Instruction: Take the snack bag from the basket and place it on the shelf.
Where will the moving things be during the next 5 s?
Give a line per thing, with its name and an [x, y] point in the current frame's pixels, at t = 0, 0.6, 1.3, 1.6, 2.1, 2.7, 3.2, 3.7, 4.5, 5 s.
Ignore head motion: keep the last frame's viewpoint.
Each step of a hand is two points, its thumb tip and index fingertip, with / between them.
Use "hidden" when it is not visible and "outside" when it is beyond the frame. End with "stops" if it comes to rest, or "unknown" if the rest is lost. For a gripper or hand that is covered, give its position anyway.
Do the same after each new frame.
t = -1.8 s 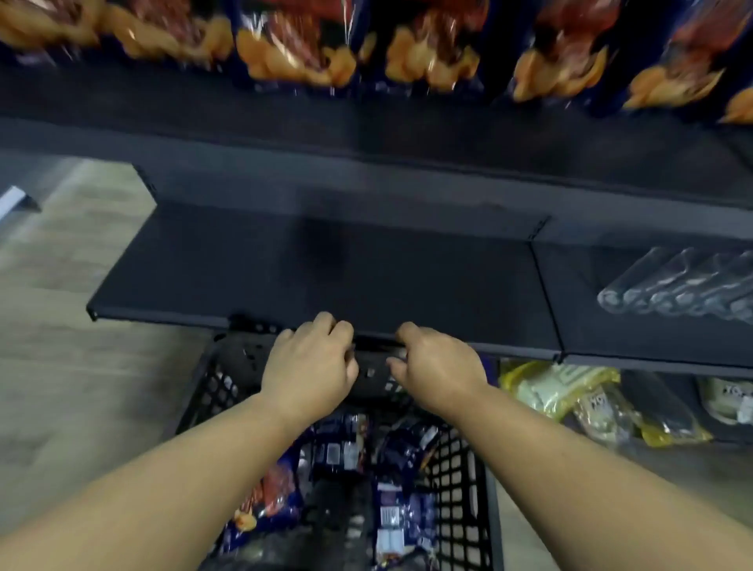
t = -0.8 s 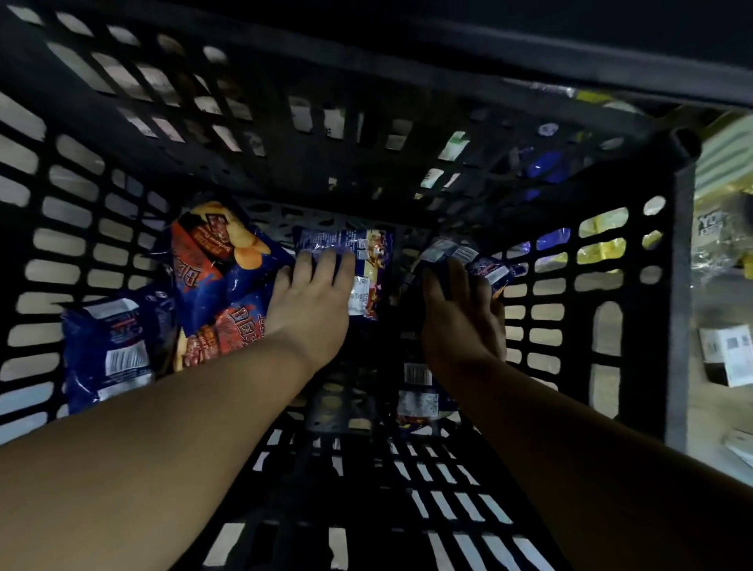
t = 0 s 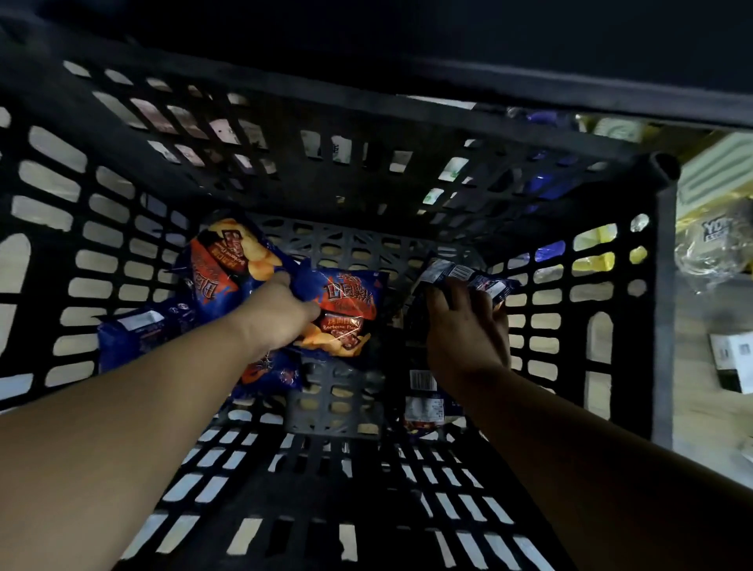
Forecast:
blue snack bag: [337, 311] [340, 302] [320, 315] [317, 306] [320, 316] [317, 312] [317, 309] [322, 309] [333, 318] [331, 280]
blue snack bag: [456, 292] [457, 290] [388, 297] [393, 315] [405, 300] [405, 298] [391, 306] [404, 315] [403, 309] [448, 273]
left hand: [320, 304]/[301, 279] [363, 329]/[357, 253] [361, 317]/[330, 256] [350, 306]/[310, 233] [355, 312]/[323, 252] [353, 306]/[315, 256] [358, 303]/[321, 259] [361, 288]/[336, 253] [354, 315]/[338, 270] [368, 255]/[345, 177]
right hand: [437, 328]/[426, 283] [434, 327]/[427, 282] [406, 286]/[411, 258] [421, 291]/[411, 308] [443, 263]/[441, 296] [390, 344]/[386, 362] [391, 296]/[386, 247] [391, 326]/[384, 268] [407, 313]/[404, 269] [456, 266]/[462, 202]

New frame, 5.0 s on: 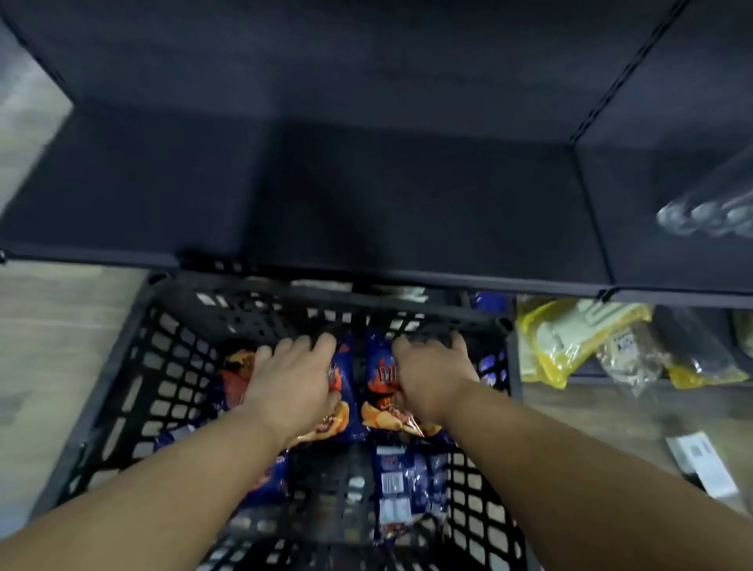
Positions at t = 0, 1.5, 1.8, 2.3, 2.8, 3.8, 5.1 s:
blue snack bag: [322, 396] hidden outside outside outside hidden hidden
blue snack bag: [395, 389] hidden outside outside outside hidden hidden

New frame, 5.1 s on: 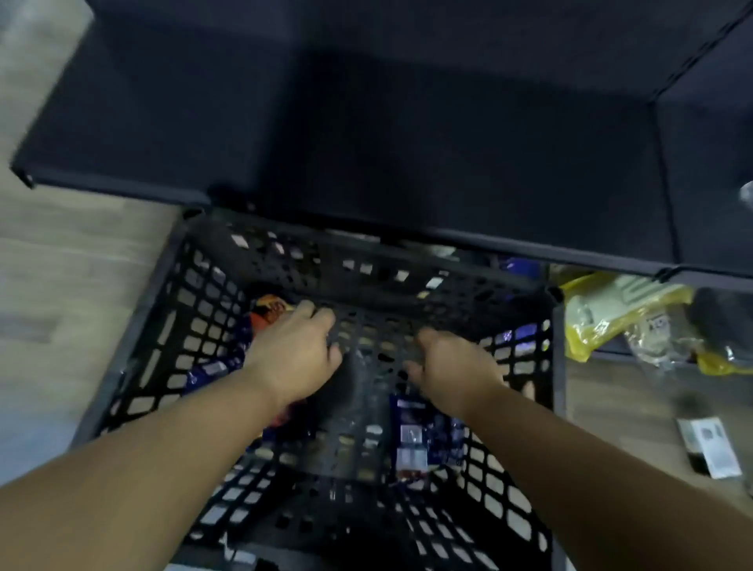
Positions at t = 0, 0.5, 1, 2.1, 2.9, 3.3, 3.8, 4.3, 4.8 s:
blue snack bag: [282, 421] [281, 405] [283, 408] [283, 410] [303, 411] [317, 404] [328, 392] [325, 414] [332, 373]
blue snack bag: [424, 436] [423, 438] [423, 440] [370, 362] [357, 372] [388, 390] [386, 387] [390, 391] [409, 363]
left hand: [339, 337]/[331, 321] [312, 399]/[305, 375] [318, 401]/[307, 351] [318, 411]/[305, 368] [325, 382]/[314, 361] [328, 355]/[303, 361] [333, 372]/[316, 346] [343, 415]/[345, 374] [343, 363]/[334, 332]

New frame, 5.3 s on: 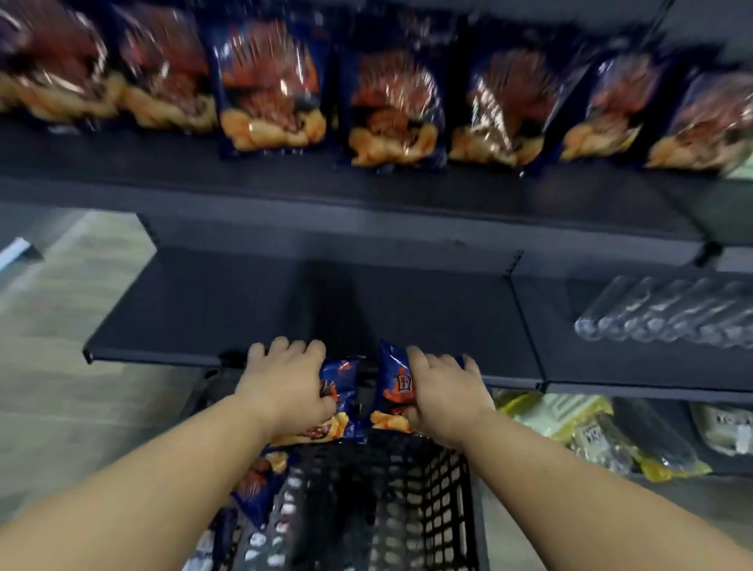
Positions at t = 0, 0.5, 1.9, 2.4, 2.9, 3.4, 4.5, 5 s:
blue snack bag: [320, 406] [333, 354] [655, 130] [621, 122] [611, 131] [606, 131] [629, 124] [625, 131]
blue snack bag: [406, 391] [455, 338] [750, 140] [709, 137] [685, 138] [676, 140] [690, 139] [692, 139]
left hand: [335, 391]/[321, 358] [356, 344]/[338, 287] [718, 112]/[705, 34] [666, 104]/[663, 37] [649, 113]/[648, 50] [635, 101]/[650, 37] [673, 107]/[687, 24] [670, 106]/[681, 29]
right hand: [408, 402]/[409, 341] [466, 368]/[473, 269] outside [741, 135]/outside [708, 145]/[738, 52] [691, 143]/[741, 36] [724, 98]/[747, 26] [720, 107]/[740, 31]

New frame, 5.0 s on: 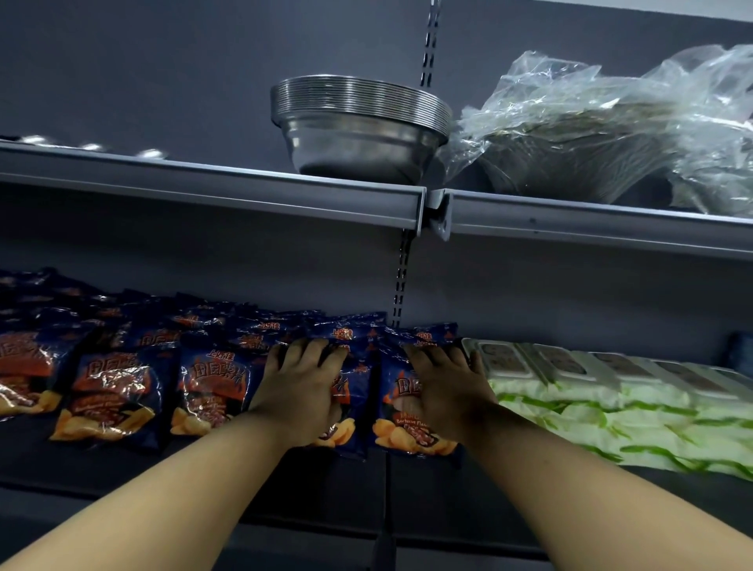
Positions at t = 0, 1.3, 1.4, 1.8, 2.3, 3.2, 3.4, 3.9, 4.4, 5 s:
blue snack bag: [329, 406] [307, 406] [307, 406] [307, 406] [307, 406] hidden hidden hidden hidden hidden
left hand: [344, 392]/[347, 335] outside outside outside outside outside outside outside outside outside
right hand: [392, 393]/[405, 334] outside outside outside outside outside outside outside outside outside

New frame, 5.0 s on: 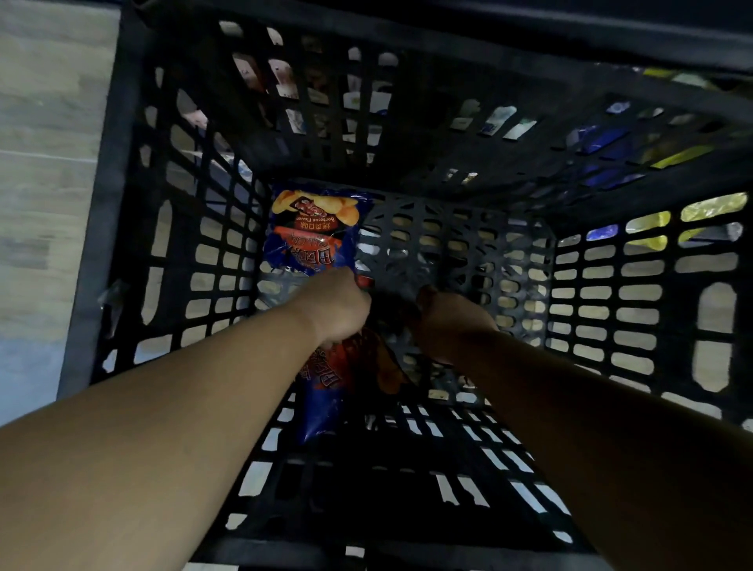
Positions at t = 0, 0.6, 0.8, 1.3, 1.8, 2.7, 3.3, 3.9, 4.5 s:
blue snack bag: [344, 374] [350, 376] [355, 371] [356, 348] [365, 343] [337, 305] [340, 302] [340, 315] [355, 278]
blue snack bag: [313, 231] [313, 231] [313, 231] [313, 231] [329, 234] [432, 316] [439, 319] [424, 335] [504, 303]
left hand: [362, 295]/[354, 307] [351, 325]/[311, 335] [368, 326]/[314, 321] [360, 315]/[330, 297] [367, 309]/[347, 287] [354, 300]/[335, 239] [356, 310]/[342, 237] [347, 322]/[352, 262] [356, 273]/[363, 192]
right hand: [401, 305]/[415, 308] [400, 328]/[412, 322] [401, 313]/[413, 318] [332, 252]/[353, 257] [356, 245]/[370, 255] [409, 272]/[446, 237] [428, 290]/[485, 276] [398, 332]/[425, 274] [449, 271]/[479, 198]

